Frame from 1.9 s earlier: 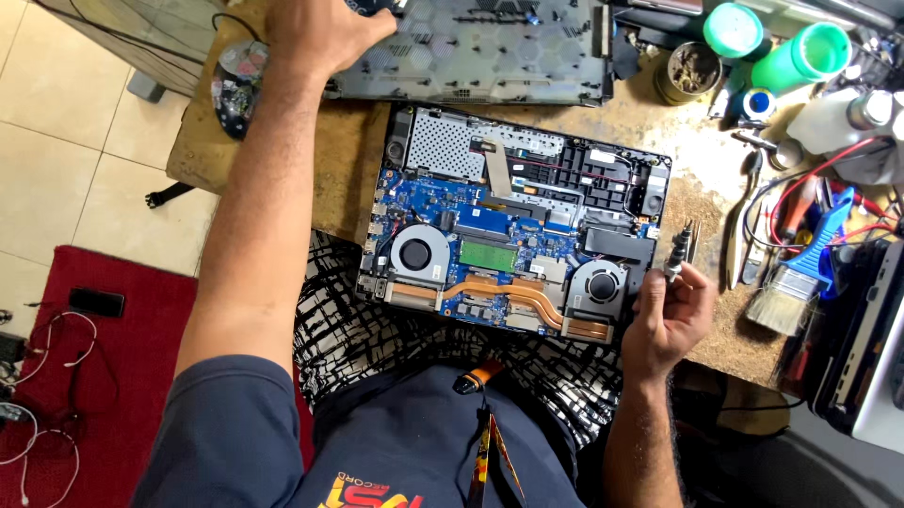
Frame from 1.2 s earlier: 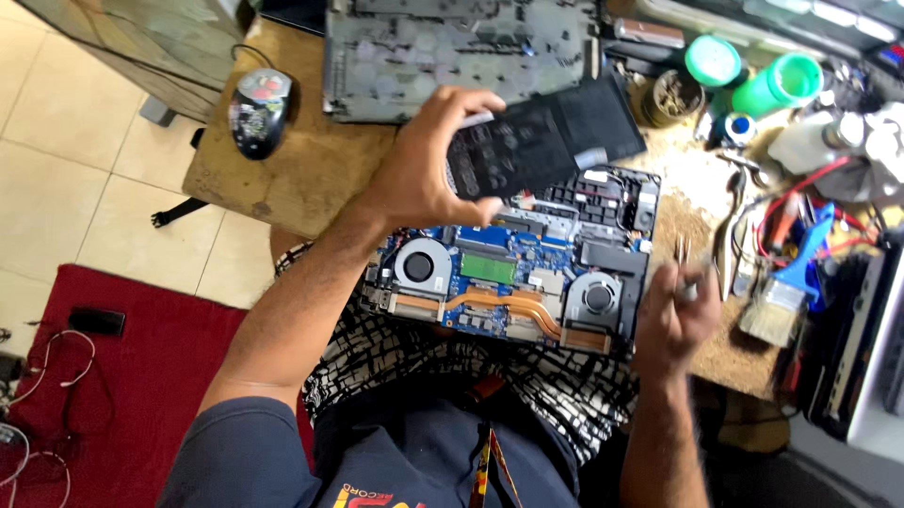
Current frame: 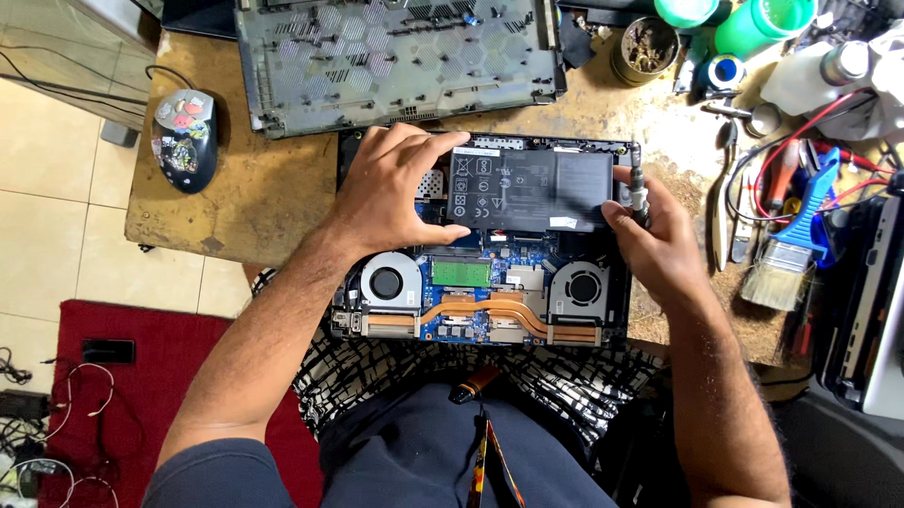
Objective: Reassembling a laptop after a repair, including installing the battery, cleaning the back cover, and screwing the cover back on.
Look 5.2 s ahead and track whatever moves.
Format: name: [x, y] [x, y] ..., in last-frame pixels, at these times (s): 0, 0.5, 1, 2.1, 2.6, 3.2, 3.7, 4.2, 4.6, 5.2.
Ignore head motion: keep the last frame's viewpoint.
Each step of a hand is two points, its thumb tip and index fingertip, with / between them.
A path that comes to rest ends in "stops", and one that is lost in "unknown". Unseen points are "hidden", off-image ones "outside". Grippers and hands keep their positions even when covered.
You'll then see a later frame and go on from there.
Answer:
precision screwdriver: [637, 186] [613, 197] [614, 205] [617, 207] [616, 203] [539, 223] [518, 216] [522, 234] stops
left hand: [460, 235]/[463, 139] [460, 226]/[467, 145] [460, 224]/[466, 153] [468, 217]/[471, 152] [467, 219]/[472, 156] [464, 227]/[463, 169] [480, 241]/[478, 217] [485, 236]/[475, 243] [482, 233]/[470, 249] [480, 243]/[479, 255]
right hand: [608, 208]/[612, 172] [584, 246]/[616, 172] [582, 244]/[607, 180] [584, 237]/[613, 179] [586, 229]/[612, 177] [528, 221]/[528, 207] [508, 225]/[518, 220] [509, 239]/[515, 228] stops

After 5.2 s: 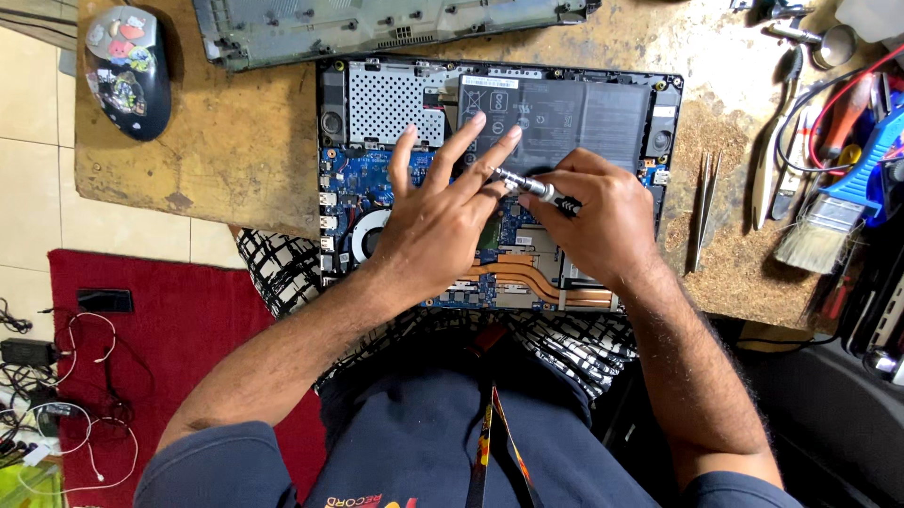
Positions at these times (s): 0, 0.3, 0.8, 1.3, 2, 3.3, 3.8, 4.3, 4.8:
precision screwdriver: [537, 189] [535, 186] [526, 184] [522, 183] [683, 224] [674, 218] [707, 159] [659, 173] [662, 156]
opened laptop: [496, 188] [496, 188] [496, 188] [496, 188] [485, 190] [487, 202] [499, 197] [488, 213] [488, 213]
left hand: [490, 201]/[489, 213] [491, 190]/[481, 209] [491, 184]/[479, 210] [491, 186]/[492, 194] [594, 191]/[621, 167] [329, 263]/[317, 217] [326, 184]/[333, 166] outside [486, 44]/[484, 35]
right hand: [523, 195]/[526, 181] [520, 192]/[526, 177] [519, 190]/[526, 173] [520, 206]/[528, 188] [655, 218]/[672, 194] [644, 213]/[662, 190] [676, 200]/[725, 157] [651, 204]/[675, 183] [660, 197]/[677, 175]

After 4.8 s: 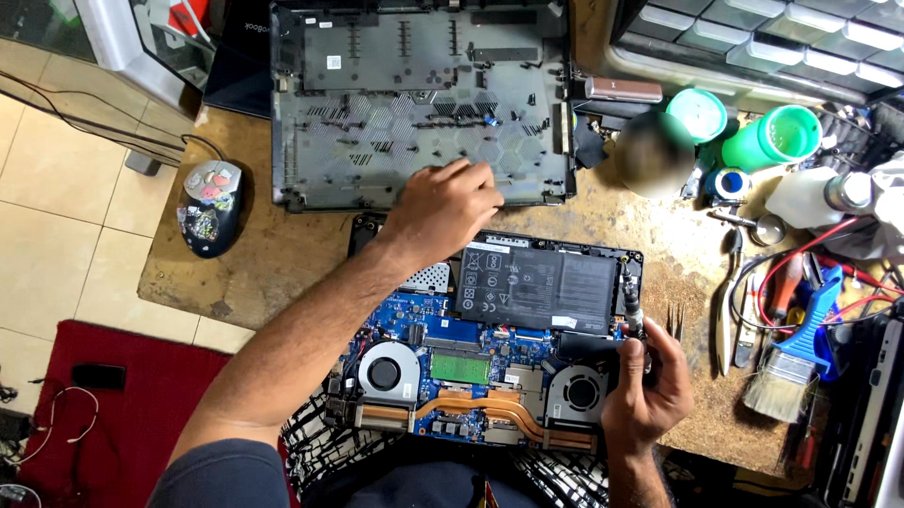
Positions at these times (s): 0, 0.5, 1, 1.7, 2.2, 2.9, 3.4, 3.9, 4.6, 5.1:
precision screwdriver: [633, 306] [632, 310] [636, 312] [635, 308] [635, 309] [633, 309] [645, 311] [601, 387] [595, 423] [636, 401]
tiny screw: hidden hidden hidden hidden hidden hidden hidden [523, 367] [523, 399] [536, 378]
left hand: [492, 207]/[491, 202] [482, 239]/[484, 239] [494, 207]/[495, 195] [465, 143]/[453, 159] [472, 145]/[470, 149] [479, 152]/[474, 146] [478, 135]/[472, 143] [518, 371]/[518, 368] [516, 391]/[519, 387] [527, 381]/[529, 371]
right hand: [633, 340]/[646, 323] [633, 340]/[646, 323] [638, 340]/[650, 323] [637, 339]/[650, 321] [637, 339]/[650, 321] [635, 338]/[647, 320] [641, 338]/[659, 325] [617, 405]/[638, 394] [607, 422]/[613, 424] [621, 409]/[679, 398]

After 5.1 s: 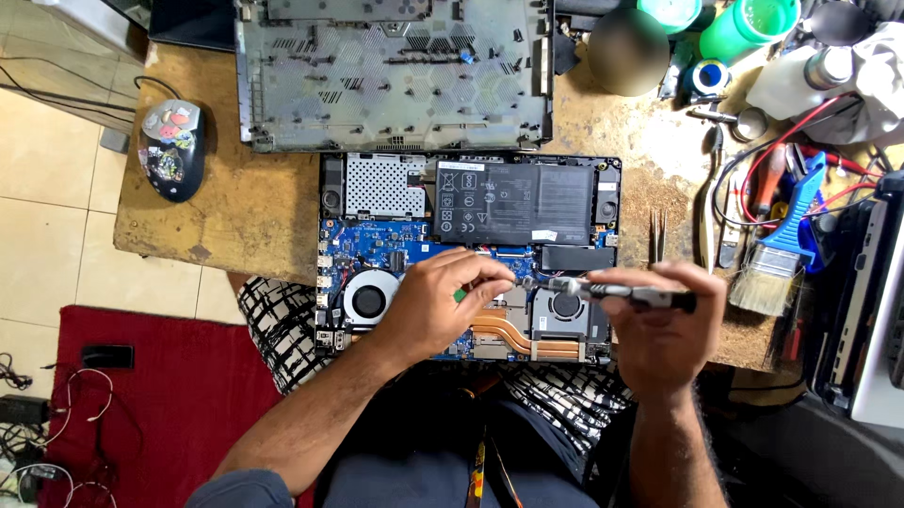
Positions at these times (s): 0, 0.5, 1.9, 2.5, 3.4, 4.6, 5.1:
precision screwdriver: [614, 291] [666, 142] [603, 141] [604, 139] [602, 137] [599, 142] [599, 146]
left hand: [507, 288]/[510, 279] [570, 245]/[557, 190] [563, 245]/[558, 189] [562, 239]/[558, 189] [561, 237]/[557, 187] [549, 227]/[556, 192] [558, 230]/[557, 189]
right hand: [601, 302]/[655, 281] [656, 139]/[698, 111] [586, 137]/[600, 113] [593, 137]/[598, 114] [592, 137]/[593, 107] [587, 144]/[591, 112] [589, 144]/[595, 127]

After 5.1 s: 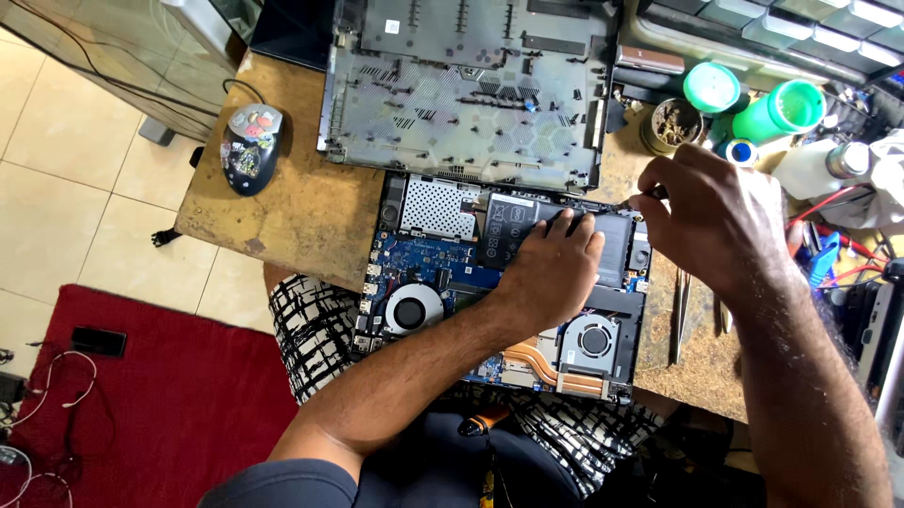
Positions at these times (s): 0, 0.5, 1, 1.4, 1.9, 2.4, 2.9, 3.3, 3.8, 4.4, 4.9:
precision screwdriver: [646, 199] [669, 199] [627, 252] [662, 225] [635, 172] [624, 239] [607, 223] [603, 236] [607, 199] [607, 214] [573, 202]
laptop back cover: [468, 85] [468, 85] [468, 85] [467, 81] [456, 90] [465, 151] stops
left hand: [591, 270]/[594, 233] [593, 288]/[599, 237] [423, 187]/[429, 171] [354, 145]/[311, 101] [316, 130]/[307, 88] [331, 182]/[319, 140] [511, 208]/[526, 190] [547, 203]/[552, 188] [501, 187]/[513, 165] [466, 165]/[471, 150] [470, 182]/[479, 166]
right hand: [637, 196]/[643, 182] [667, 205]/[673, 199] [639, 294]/[642, 256] [616, 233]/[618, 221] [597, 195]/[605, 168] [613, 247]/[618, 228] [613, 225]/[610, 219] [605, 230]/[600, 221] [622, 205]/[612, 197] [600, 206]/[592, 200] [576, 203]/[571, 194]

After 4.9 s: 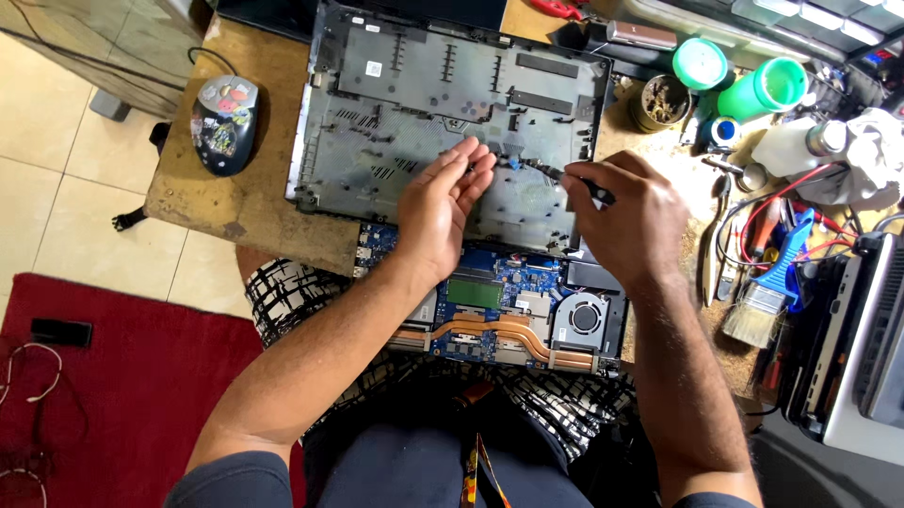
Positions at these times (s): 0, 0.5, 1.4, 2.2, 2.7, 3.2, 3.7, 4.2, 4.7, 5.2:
precision screwdriver: [569, 179] [586, 179] [542, 108] [534, 167] [518, 146] [681, 130] [674, 210] [653, 261] stops
laptop back cover: [451, 126] [451, 126] [451, 126] [451, 126] [451, 126] [451, 126] [448, 130] [439, 151] [419, 123] [418, 111]
blue-handled paintbrush: [773, 282] [773, 282] [773, 282] [773, 282] [773, 282] [773, 282] [773, 282] [773, 282] [801, 278] [386, 228]
left hand: [463, 159]/[471, 143] [462, 161]/[460, 145] [461, 153]/[464, 133] [390, 123]/[393, 96] [306, 158]/[323, 137] [247, 150]/[257, 122] [276, 116]/[296, 134] [307, 146]/[309, 172] [278, 171]/[306, 183] [299, 171]/[316, 215]
right hand: [572, 180]/[568, 172] [572, 176]/[569, 163] [551, 115]/[550, 108] [530, 174]/[541, 157] [519, 164]/[533, 157] [675, 153]/[679, 152] [679, 220]/[681, 209] [683, 250]/[691, 246] [758, 261]/[842, 258] [396, 218]/[390, 196]

